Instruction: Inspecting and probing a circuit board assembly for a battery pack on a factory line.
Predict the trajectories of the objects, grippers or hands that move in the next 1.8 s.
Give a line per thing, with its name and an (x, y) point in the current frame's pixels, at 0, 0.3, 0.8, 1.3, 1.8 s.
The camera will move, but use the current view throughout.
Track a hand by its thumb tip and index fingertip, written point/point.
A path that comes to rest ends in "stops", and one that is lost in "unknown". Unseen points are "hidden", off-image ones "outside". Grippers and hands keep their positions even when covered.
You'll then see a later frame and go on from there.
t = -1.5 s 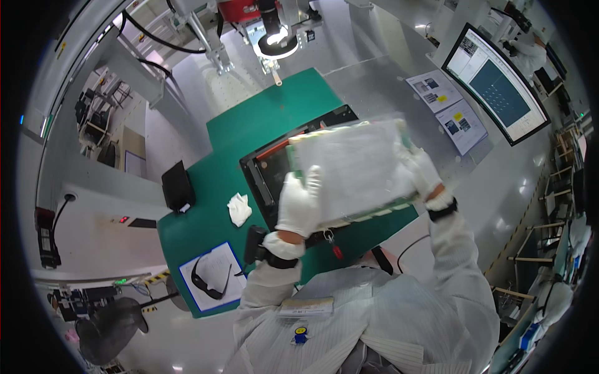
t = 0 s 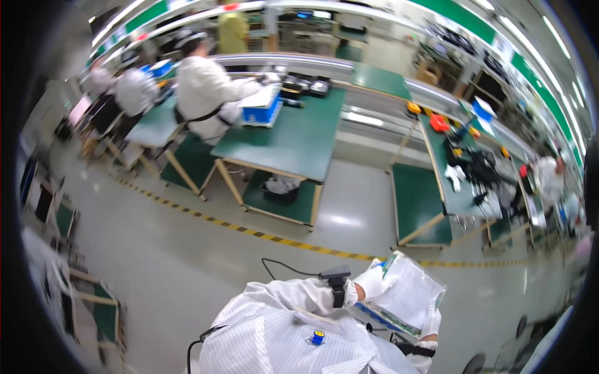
battery pack with circuit board and paper sheet: (404, 294) (427, 265) (438, 170) (410, 115) (388, 86)
left hand: (394, 280)/(389, 271) (421, 241)/(415, 240) (426, 152)/(420, 151) (398, 106)/(396, 106) (377, 78)/(372, 86)
right hand: (432, 302)/(425, 305) (449, 280)/(440, 285) (458, 178)/(453, 183) (428, 118)/(426, 124) (402, 85)/(400, 91)

